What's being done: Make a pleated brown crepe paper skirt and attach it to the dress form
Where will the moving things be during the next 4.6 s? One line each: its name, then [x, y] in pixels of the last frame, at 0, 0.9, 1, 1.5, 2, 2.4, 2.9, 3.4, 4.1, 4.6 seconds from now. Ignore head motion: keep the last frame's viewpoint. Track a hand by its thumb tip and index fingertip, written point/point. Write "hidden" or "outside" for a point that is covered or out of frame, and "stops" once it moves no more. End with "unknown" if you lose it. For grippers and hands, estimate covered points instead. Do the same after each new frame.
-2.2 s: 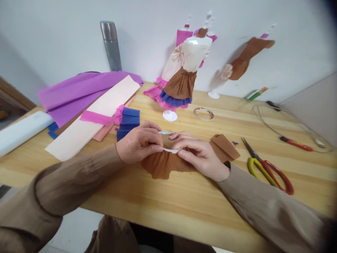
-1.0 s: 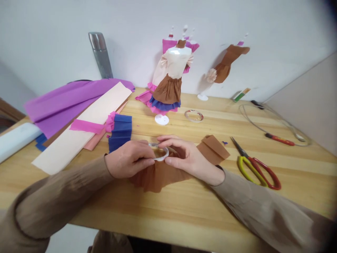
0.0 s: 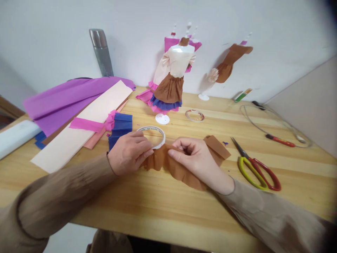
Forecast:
pleated brown crepe paper: [171, 163] [170, 172] [171, 172] [170, 171] [169, 169] [170, 169] [168, 169] [169, 170] [161, 165] [164, 166]
right hand: [167, 151]/[174, 156] [163, 155]/[165, 161] [162, 154]/[165, 161] [165, 153]/[168, 163] [166, 152]/[163, 155] [166, 152]/[166, 158] [168, 153]/[166, 159] [163, 153]/[163, 154] [167, 160]/[160, 157] [169, 156]/[163, 153]

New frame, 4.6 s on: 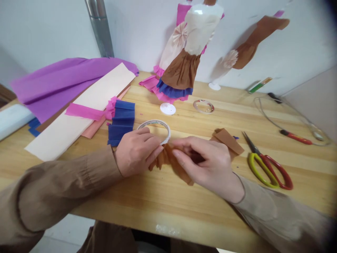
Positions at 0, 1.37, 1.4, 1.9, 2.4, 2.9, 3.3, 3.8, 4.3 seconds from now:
white tape roll: [154, 134] [158, 136] [158, 136] [163, 143] [160, 140] [159, 139] [160, 140] stops
pleated brown crepe paper: [170, 160] [176, 169] [176, 169] [163, 170] [163, 165] [164, 164] [163, 167] [164, 168] [167, 170]
left hand: [162, 146]/[154, 151] [166, 153]/[160, 159] [166, 154]/[160, 159] [164, 154]/[157, 161] [163, 152]/[153, 158] [163, 151]/[151, 159] [164, 152]/[157, 160] [166, 154]/[157, 161] [167, 158]/[157, 164]
right hand: [176, 149]/[169, 146] [168, 148]/[183, 152] [167, 148]/[183, 151] [169, 154]/[168, 151] [174, 153]/[175, 142] [171, 155]/[176, 162] [170, 156]/[167, 159] [171, 156]/[174, 162] [169, 153]/[182, 161]

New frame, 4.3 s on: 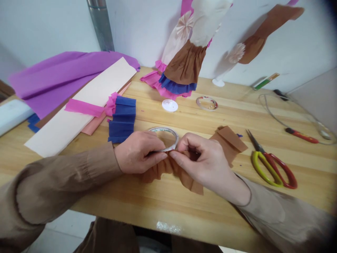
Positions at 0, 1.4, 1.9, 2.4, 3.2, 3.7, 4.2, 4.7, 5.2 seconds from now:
pleated brown crepe paper: [168, 167] [168, 166] [169, 166] [166, 170] [166, 162] [166, 164] [165, 163] [169, 166] [162, 169]
left hand: [169, 155]/[158, 161] [168, 153]/[156, 158] [167, 156]/[156, 160] [166, 154]/[163, 157] [170, 154]/[160, 154] [171, 156]/[160, 157] [172, 157]/[164, 160] [169, 155]/[160, 158] [165, 142]/[165, 155]
right hand: [172, 150]/[185, 159] [173, 152]/[181, 157] [169, 150]/[188, 148] [171, 149]/[171, 148] [172, 151]/[176, 159] [173, 154]/[171, 160] [173, 150]/[180, 157] [175, 142]/[188, 151] [171, 150]/[169, 148]

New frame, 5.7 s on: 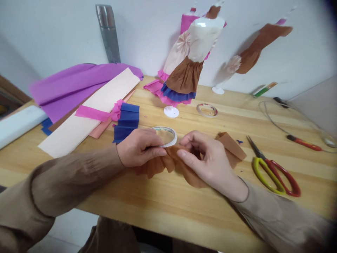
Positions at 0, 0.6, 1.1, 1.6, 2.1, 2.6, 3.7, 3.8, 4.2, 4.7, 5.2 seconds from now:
right hand: [178, 150]/[184, 150] [173, 159]/[171, 159] [173, 156]/[170, 157] [172, 155]/[169, 154] [172, 156]/[167, 157] [172, 155]/[173, 160] [181, 147]/[187, 155] [179, 149]/[182, 155] [176, 158]/[173, 163] [175, 153]/[179, 159] [176, 150]/[179, 156]

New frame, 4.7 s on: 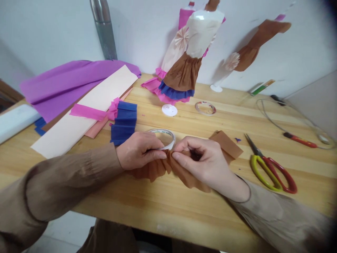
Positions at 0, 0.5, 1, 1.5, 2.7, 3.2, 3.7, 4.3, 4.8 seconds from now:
white tape roll: [161, 139] [162, 141] [166, 142] [170, 146] [164, 146] [160, 138] [157, 134] [162, 136] [161, 136]
pleated brown crepe paper: [166, 166] [167, 166] [165, 170] [170, 173] [165, 172] [170, 167] [169, 157] [169, 161] [166, 160]
left hand: [170, 156]/[159, 158] [171, 157]/[160, 159] [171, 156]/[162, 160] [165, 150]/[163, 159] [156, 133]/[168, 145] [165, 150]/[157, 159] [163, 145]/[155, 154] [166, 149]/[159, 156] [166, 148]/[161, 154]
right hand: [173, 152]/[177, 159] [174, 149]/[177, 156] [173, 148]/[185, 154] [173, 151]/[177, 156] [172, 153]/[177, 159] [173, 152]/[169, 148] [174, 147]/[174, 133] [175, 149]/[177, 156] [172, 152]/[171, 155]

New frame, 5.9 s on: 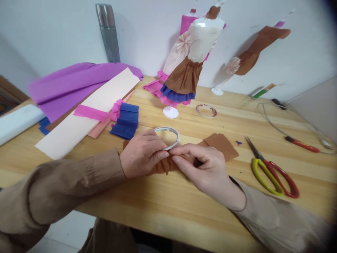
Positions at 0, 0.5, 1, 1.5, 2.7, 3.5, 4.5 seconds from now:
white tape roll: [165, 139] [166, 142] [166, 140] [159, 135] [158, 135] [157, 135] [160, 136]
pleated brown crepe paper: [165, 164] [164, 171] [167, 164] [167, 157] [166, 157] [164, 159] [165, 160]
left hand: [171, 152]/[165, 156] [172, 154]/[166, 161] [170, 152]/[168, 154] [168, 150]/[164, 152] stops
right hand: [175, 155]/[170, 157] [174, 151]/[177, 158] [180, 150]/[181, 153] [179, 149]/[176, 152] [177, 150]/[170, 150] [174, 153]/[169, 150] [177, 150]/[178, 155]

